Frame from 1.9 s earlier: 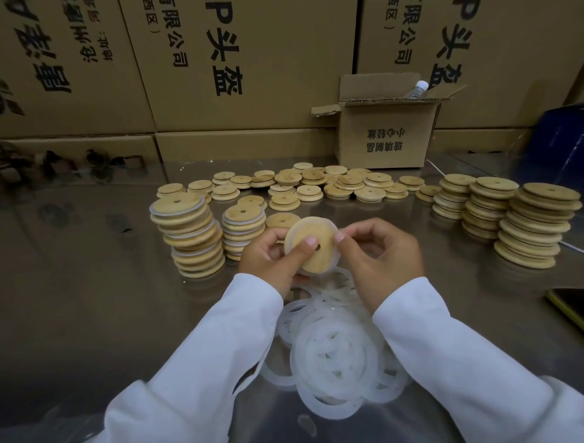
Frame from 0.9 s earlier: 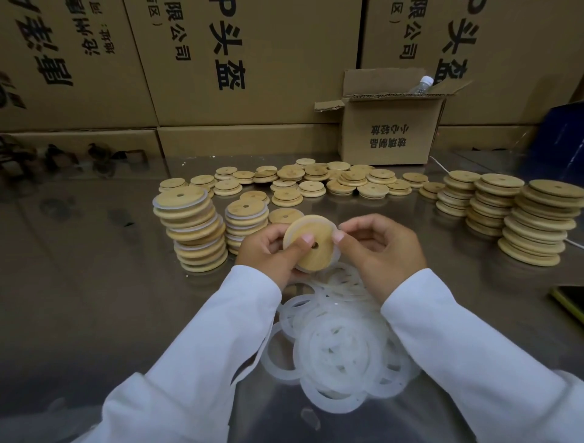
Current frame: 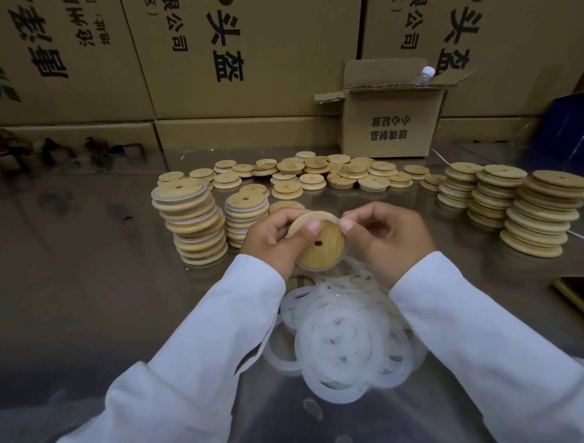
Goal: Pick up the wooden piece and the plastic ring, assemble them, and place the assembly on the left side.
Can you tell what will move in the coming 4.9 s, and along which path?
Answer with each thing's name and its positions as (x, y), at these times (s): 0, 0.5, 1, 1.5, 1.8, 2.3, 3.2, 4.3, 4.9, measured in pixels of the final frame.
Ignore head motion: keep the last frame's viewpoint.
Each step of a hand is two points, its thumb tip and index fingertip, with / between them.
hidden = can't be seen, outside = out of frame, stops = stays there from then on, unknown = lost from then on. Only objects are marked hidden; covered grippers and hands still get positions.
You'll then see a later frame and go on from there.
round wooden lid with hole: (317, 241) (308, 237) (329, 215) (285, 199) stops
translucent plastic ring: (318, 244) (308, 237) (329, 214) (285, 200) stops
round wooden lid with hole: (558, 180) (558, 180) (558, 180) (558, 180) (558, 180) (558, 180) (334, 227) (305, 230) (343, 250)
translucent plastic ring: hidden hidden hidden hidden hidden hidden hidden (359, 216) (347, 248)
left hand: (317, 224)/(321, 217) (300, 218)/(307, 216) (292, 223)/(295, 220) (292, 228)/(298, 227) (296, 228)/(303, 229) (291, 232)/(300, 230) (321, 221)/(340, 228) (300, 217)/(308, 213) (341, 234)/(347, 228)
right hand: (338, 220)/(337, 223) (332, 225)/(328, 224) (343, 207)/(345, 215) (295, 200)/(305, 213) (358, 184)/(356, 188) (524, 188)/(550, 168) (333, 260)/(329, 231) (378, 211)/(381, 210) (358, 230)/(362, 234)

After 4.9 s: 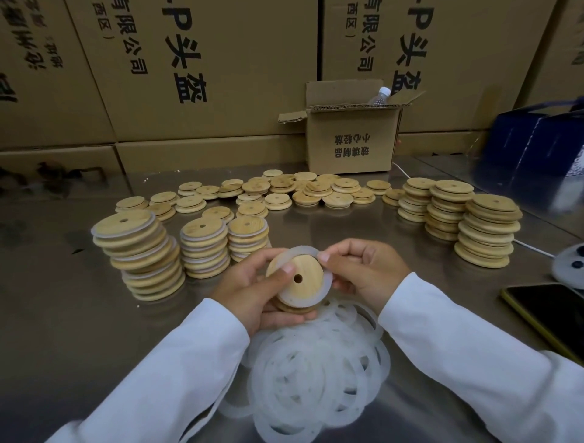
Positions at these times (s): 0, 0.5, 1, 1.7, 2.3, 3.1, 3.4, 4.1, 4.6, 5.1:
round wooden lid with hole: (297, 279) (304, 278) (302, 274) (292, 258) (299, 256) (291, 268) (287, 264) (295, 282) (289, 269) (283, 269)
translucent plastic ring: (302, 276) (304, 273) (302, 268) (293, 257) (298, 253) (292, 270) (289, 266) (298, 282) (294, 271) (289, 267)
left hand: (292, 263)/(303, 254) (292, 264)/(308, 249) (288, 256)/(303, 255) (272, 248)/(290, 241) (290, 260)/(290, 244) (283, 258)/(289, 243) (281, 254)/(284, 239) (298, 266)/(301, 259) (295, 259)/(293, 244) (285, 257)/(283, 245)

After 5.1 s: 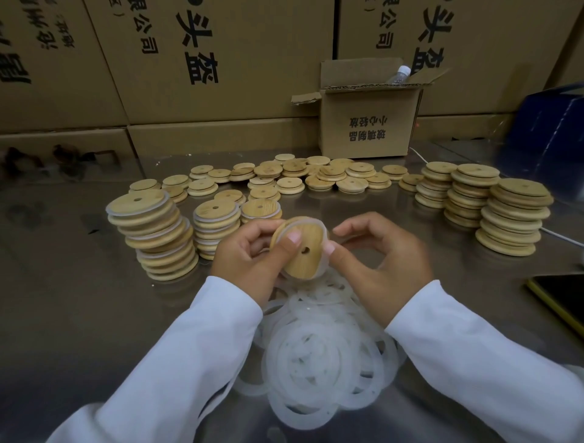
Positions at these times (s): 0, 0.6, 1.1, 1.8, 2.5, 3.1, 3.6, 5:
round wooden lid with hole: (301, 248) (313, 266) (310, 263) (302, 255) (301, 248) (303, 250) (299, 213) (257, 198)
translucent plastic ring: (305, 248) (315, 268) (313, 263) (305, 258) (304, 248) (304, 250) (299, 214) (257, 199)
left hand: (301, 238)/(299, 226) (309, 248)/(311, 241) (306, 246)/(309, 236) (296, 237)/(302, 226) (290, 232)/(289, 223) (291, 234)/(292, 226) (257, 231)/(259, 224) (254, 233)/(269, 230)
right hand: (324, 243)/(330, 237) (333, 243)/(334, 252) (337, 240)/(336, 249) (332, 241)/(332, 249) (327, 241)/(328, 248) (328, 243)/(329, 247) (313, 212)/(312, 211) (487, 189)/(514, 180)

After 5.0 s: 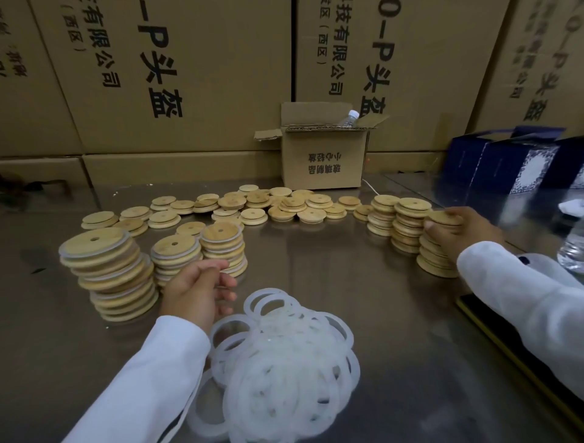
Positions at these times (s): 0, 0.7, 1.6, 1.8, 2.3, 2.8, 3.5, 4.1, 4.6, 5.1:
round wooden lid with hole: (445, 218) (278, 258) (240, 284) (241, 284) (237, 282) (266, 291) (259, 287) (260, 283) (268, 301) (252, 293)
translucent plastic ring: hidden hidden hidden hidden (279, 271) (277, 282) (270, 276) (268, 271) (276, 292) (264, 287)
left hand: (216, 267)/(231, 265) (238, 257)/(249, 257) (225, 262)/(231, 256) (229, 263)/(232, 257) (236, 264)/(244, 258) (266, 273)/(276, 268) (257, 264)/(267, 265) (255, 262)/(267, 258) (276, 288)/(279, 271) (269, 273)/(265, 260)
right hand: (422, 221)/(442, 212) (292, 249)/(299, 210) (290, 300)/(294, 308) (301, 300)/(298, 311) (299, 260)/(294, 265) (293, 255)/(290, 258) (291, 257)/(288, 262) (284, 257)/(288, 255) (282, 268)/(286, 270) (284, 267)/(284, 270)

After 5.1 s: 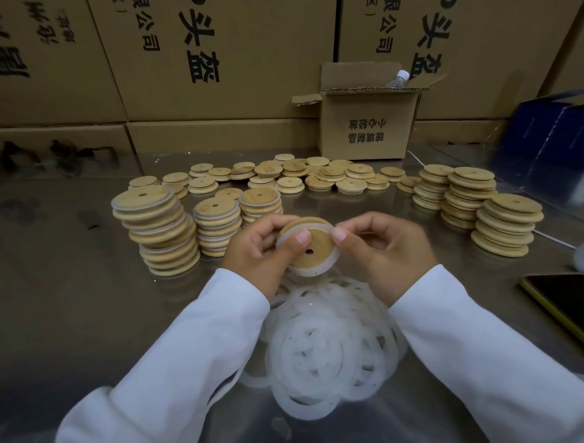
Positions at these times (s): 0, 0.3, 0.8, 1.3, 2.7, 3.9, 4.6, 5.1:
round wooden lid with hole: (308, 247) (308, 242) (313, 249) (310, 255) (305, 241) (320, 271) (311, 256) (316, 259)
translucent plastic ring: (308, 249) (308, 244) (312, 249) (310, 257) (306, 240) (321, 269) (313, 259) (318, 261)
left hand: (315, 235)/(310, 222) (302, 229)/(305, 220) (311, 238)/(307, 227) (312, 243)/(316, 237) (305, 234)/(305, 232) (313, 248)/(322, 240) (310, 239)/(318, 228) (312, 244)/(321, 230)
right hand: (329, 230)/(331, 233) (329, 226)/(331, 230) (331, 232)/(336, 235) (326, 235)/(328, 240) (326, 235)/(336, 231) (335, 237)/(335, 244) (330, 233)/(331, 244) (330, 231)/(330, 240)

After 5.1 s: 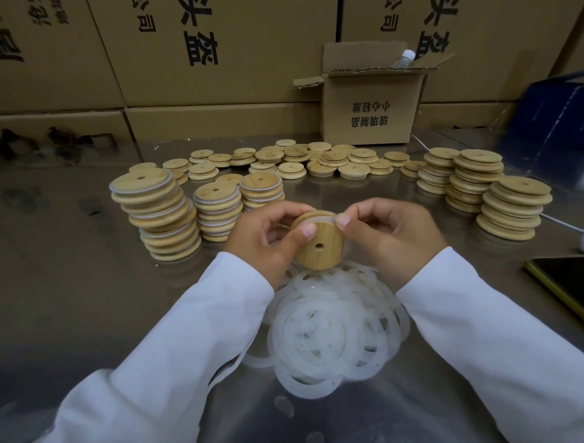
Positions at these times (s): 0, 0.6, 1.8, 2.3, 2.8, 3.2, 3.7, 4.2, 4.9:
round wooden lid with hole: (318, 241) (319, 245) (308, 234) (305, 232) (300, 234) (302, 233) (308, 235) (332, 212) (303, 208)
translucent plastic ring: (320, 243) (322, 246) (310, 236) (309, 234) (304, 235) (304, 235) (309, 235) (332, 211) (303, 207)
left hand: (314, 226)/(324, 211) (309, 220)/(317, 216) (298, 209)/(307, 209) (292, 206)/(299, 202) (288, 205)/(296, 204) (289, 206)/(297, 204) (291, 210)/(301, 210) (260, 214)/(266, 209) (252, 214)/(261, 207)
right hand: (333, 213)/(333, 222) (335, 214)/(332, 225) (332, 231)/(333, 238) (335, 227)/(335, 231) (328, 230)/(330, 236) (330, 231)/(333, 236) (323, 225)/(329, 217) (336, 205)/(347, 213) (400, 165)/(392, 157)

